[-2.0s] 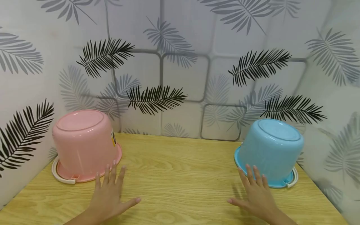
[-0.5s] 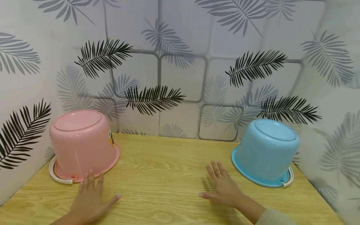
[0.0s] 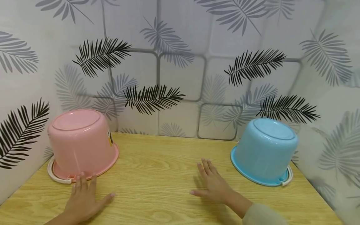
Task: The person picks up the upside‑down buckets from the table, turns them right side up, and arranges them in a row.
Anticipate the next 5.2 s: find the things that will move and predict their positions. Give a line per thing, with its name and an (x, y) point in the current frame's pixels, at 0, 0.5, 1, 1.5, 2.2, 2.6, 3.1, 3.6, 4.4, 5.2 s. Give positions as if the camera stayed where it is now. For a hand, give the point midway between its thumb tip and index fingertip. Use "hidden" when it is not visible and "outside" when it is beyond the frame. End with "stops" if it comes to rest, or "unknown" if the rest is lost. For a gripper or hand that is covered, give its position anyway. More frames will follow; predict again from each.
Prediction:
pink plastic bucket: (82, 145) (82, 145) (82, 145) (82, 145) (82, 145) (88, 145) (90, 144) (98, 143) (111, 144) (122, 147)
left hand: (111, 177) (108, 177) (109, 177) (109, 174) (110, 174) (112, 176) (115, 177) (119, 178) (127, 181) (133, 185)
right hand: (194, 171) (183, 167) (172, 165) unknown

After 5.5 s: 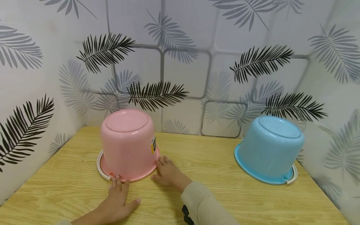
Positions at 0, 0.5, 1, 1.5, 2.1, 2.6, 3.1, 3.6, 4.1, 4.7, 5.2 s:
pink plastic bucket: (129, 146) (136, 145) (141, 145) (146, 145) (149, 147) (152, 148) (155, 149) (158, 149) stops
right hand: (157, 163) (161, 165) (164, 169) (167, 173) (169, 178) (170, 182) unknown

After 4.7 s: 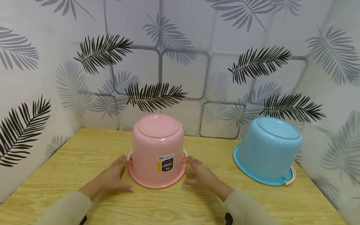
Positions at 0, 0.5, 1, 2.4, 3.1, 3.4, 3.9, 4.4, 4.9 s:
pink plastic bucket: (158, 151) (158, 151) (158, 151) (159, 149) (162, 133) (163, 129) (163, 125) (163, 128) (165, 134)
left hand: (136, 166) (138, 164) (142, 164) (139, 163) (141, 151) (141, 149) (140, 146) (140, 136) (138, 128)
right hand: (184, 165) (182, 161) (181, 162) (186, 162) (188, 150) (191, 144) (193, 135) (195, 129) (196, 128)

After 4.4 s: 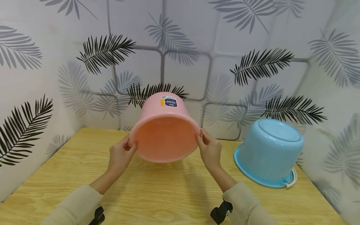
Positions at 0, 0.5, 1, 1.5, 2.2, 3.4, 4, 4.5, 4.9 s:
pink plastic bucket: (165, 128) (166, 134) (167, 132) (168, 135) (164, 142) (157, 143) stops
left hand: (142, 136) (140, 128) (139, 124) (139, 124) (140, 126) (133, 124) (133, 122) (159, 133) (175, 150)
right hand: (197, 130) (198, 129) (198, 131) (197, 134) (194, 133) (186, 129) (195, 134) (201, 154) (210, 163)

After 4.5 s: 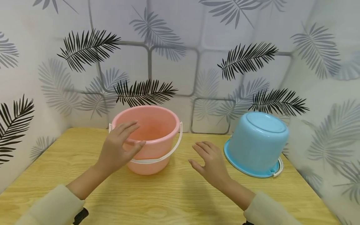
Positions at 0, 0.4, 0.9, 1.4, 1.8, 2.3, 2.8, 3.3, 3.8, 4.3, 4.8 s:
left hand: (146, 131) (163, 147) (176, 171) (178, 186) (178, 186) (184, 181) (190, 171) unknown
right hand: (191, 150) (199, 158) (215, 167) (228, 175) (237, 175) (243, 172) (244, 172) (244, 173) (244, 175) (243, 178) (243, 180)

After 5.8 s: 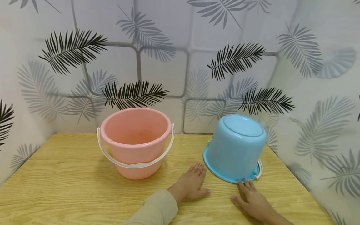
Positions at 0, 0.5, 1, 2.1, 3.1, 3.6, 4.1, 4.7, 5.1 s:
blue plastic bucket: (236, 149) (231, 149) (223, 151) (214, 150) (211, 152) (211, 152) (211, 152) (211, 154) (212, 157)
left hand: (208, 174) (206, 174) (200, 172) (196, 180) (191, 178) (184, 165) (184, 162) (185, 163) (185, 166)
right hand: (231, 182) (228, 183) (225, 184) (225, 180) (227, 175) (231, 169) (226, 166) (226, 168) (227, 171)

